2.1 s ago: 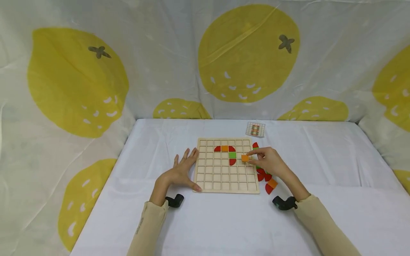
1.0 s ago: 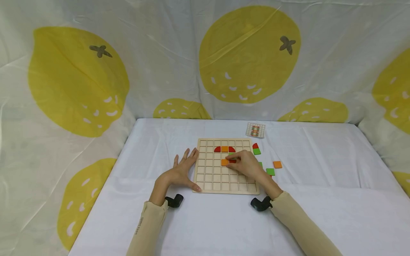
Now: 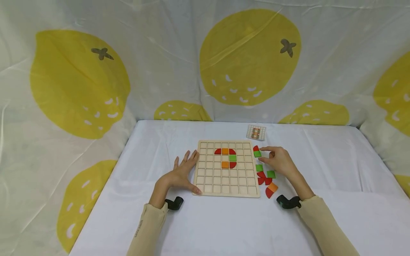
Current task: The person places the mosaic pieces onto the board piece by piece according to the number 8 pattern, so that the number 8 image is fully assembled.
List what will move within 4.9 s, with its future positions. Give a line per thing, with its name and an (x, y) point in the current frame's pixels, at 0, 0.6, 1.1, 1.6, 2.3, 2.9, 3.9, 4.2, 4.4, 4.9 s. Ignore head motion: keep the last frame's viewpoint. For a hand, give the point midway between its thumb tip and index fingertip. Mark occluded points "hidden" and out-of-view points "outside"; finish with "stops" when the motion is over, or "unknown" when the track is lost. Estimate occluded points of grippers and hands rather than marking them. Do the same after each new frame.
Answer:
red quarter-circle tile: (256, 149) (256, 150) (257, 156) (257, 156) (256, 154) (258, 153) (242, 157) (227, 164) (220, 165) (219, 166)
green square tile: (258, 154) (258, 154) (260, 162) stops
right hand: (256, 155) (255, 149) (255, 157) (253, 156) (252, 154) (257, 155) (240, 159) (225, 165) (218, 167) (215, 167)

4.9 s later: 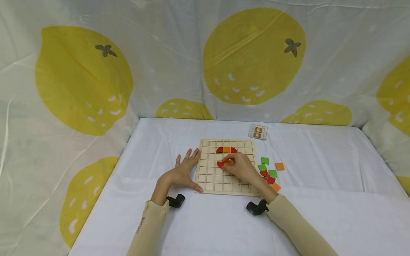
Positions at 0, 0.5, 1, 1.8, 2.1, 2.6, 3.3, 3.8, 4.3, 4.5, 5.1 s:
green square tile: (265, 161) (265, 161) (265, 161) (265, 161) (265, 160) (263, 159) (263, 159) (252, 156) (230, 155) (226, 155) (221, 155)
right hand: (217, 166) (217, 163) (224, 162) (255, 158) (261, 159) (264, 161) (263, 160) (250, 157) (227, 156) (223, 156) (220, 155)

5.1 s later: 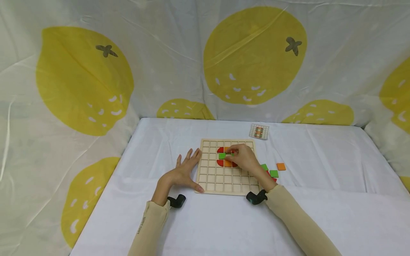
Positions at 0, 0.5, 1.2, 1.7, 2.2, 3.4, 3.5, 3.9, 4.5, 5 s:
right hand: (220, 155) (219, 155) (230, 156) (257, 159) (274, 161) (273, 168) (270, 170) (265, 175) (263, 173) (265, 171)

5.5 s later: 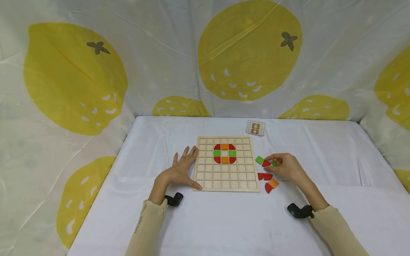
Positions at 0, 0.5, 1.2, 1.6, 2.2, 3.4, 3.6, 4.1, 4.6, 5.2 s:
red quarter-circle tile: (266, 164) (267, 163) (269, 160) (267, 160) (265, 160) (234, 168) stops
right hand: (262, 165) (262, 165) (268, 162) (266, 162) (262, 161) (230, 169) (231, 170) (231, 171) (231, 170) (252, 164)

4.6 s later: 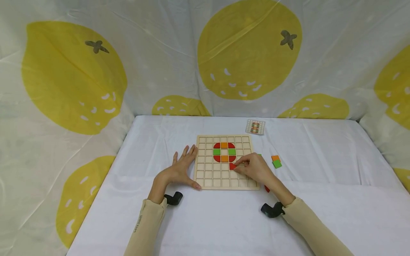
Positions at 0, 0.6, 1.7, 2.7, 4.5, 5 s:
orange square tile: (275, 158) hidden (275, 159) (259, 158) (226, 166) (225, 166)
right hand: (230, 169) (252, 163) (275, 160) (258, 161) (224, 167) (228, 164)

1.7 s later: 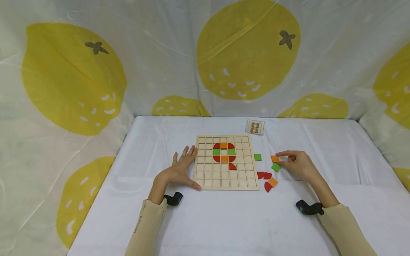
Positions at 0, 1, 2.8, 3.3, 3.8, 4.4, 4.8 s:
orange square tile: (275, 159) (258, 158) (225, 166) stops
right hand: (274, 160) (257, 161) (224, 167) (227, 165) (247, 161) (263, 166) (265, 172)

